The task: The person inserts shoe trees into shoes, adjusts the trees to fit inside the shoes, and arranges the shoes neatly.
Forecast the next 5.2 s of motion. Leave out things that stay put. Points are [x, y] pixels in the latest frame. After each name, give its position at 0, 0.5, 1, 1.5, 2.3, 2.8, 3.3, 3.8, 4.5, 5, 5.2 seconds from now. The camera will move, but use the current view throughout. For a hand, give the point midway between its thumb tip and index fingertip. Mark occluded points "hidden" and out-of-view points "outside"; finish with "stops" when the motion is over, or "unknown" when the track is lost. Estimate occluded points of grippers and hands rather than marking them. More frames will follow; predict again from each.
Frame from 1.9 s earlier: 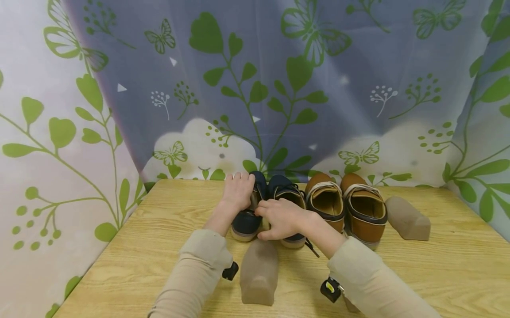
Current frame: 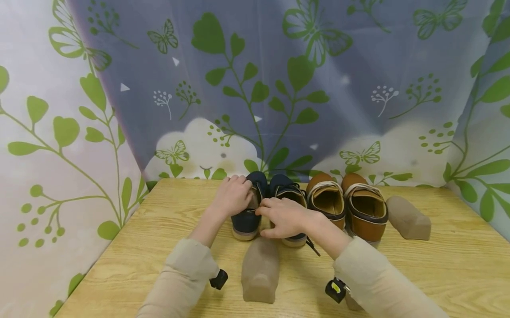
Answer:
left hand: [251, 190] [257, 196] [268, 200] [273, 207] stops
right hand: [258, 221] [265, 228] [270, 243] [268, 265] [260, 281] [257, 283] [259, 278] [258, 277] [255, 266] [250, 257] [252, 255]

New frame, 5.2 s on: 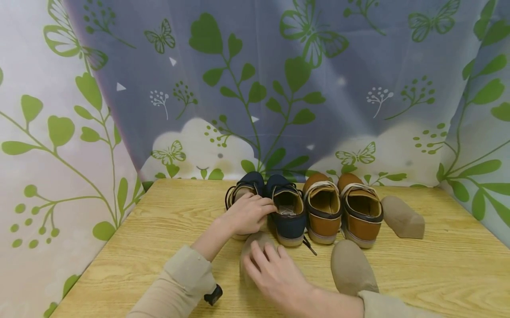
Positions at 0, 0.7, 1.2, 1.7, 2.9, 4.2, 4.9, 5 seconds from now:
beige shoe tree: [256, 262] [255, 262] [259, 262] [272, 250] [305, 207] [304, 199] [295, 202] [295, 202]
right hand: [249, 255] [254, 257] [263, 257] [279, 246] [312, 203] [308, 196] [301, 199] [300, 199]

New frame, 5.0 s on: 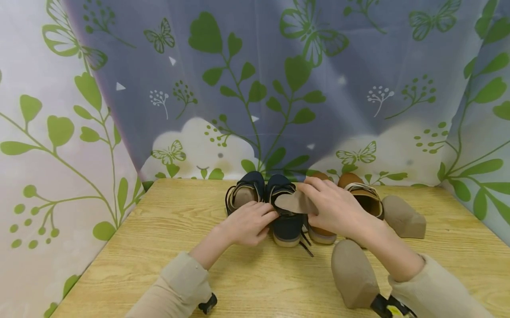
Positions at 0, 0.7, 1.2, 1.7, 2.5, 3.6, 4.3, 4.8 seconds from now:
beige shoe tree: [296, 202] [292, 203] [290, 203] [288, 203] [287, 202] [283, 203] stops
right hand: [301, 198] [298, 199] [296, 200] [294, 200] [293, 198] [289, 199] stops

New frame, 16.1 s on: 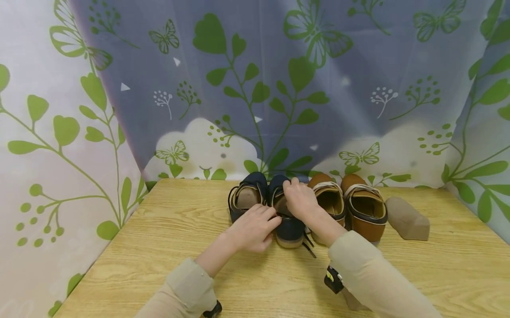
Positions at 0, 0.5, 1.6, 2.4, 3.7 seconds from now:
left hand: [274, 224] [274, 222] [289, 215] [302, 213] [317, 211]
right hand: [287, 196] [287, 196] [299, 196] [316, 195] [348, 214]

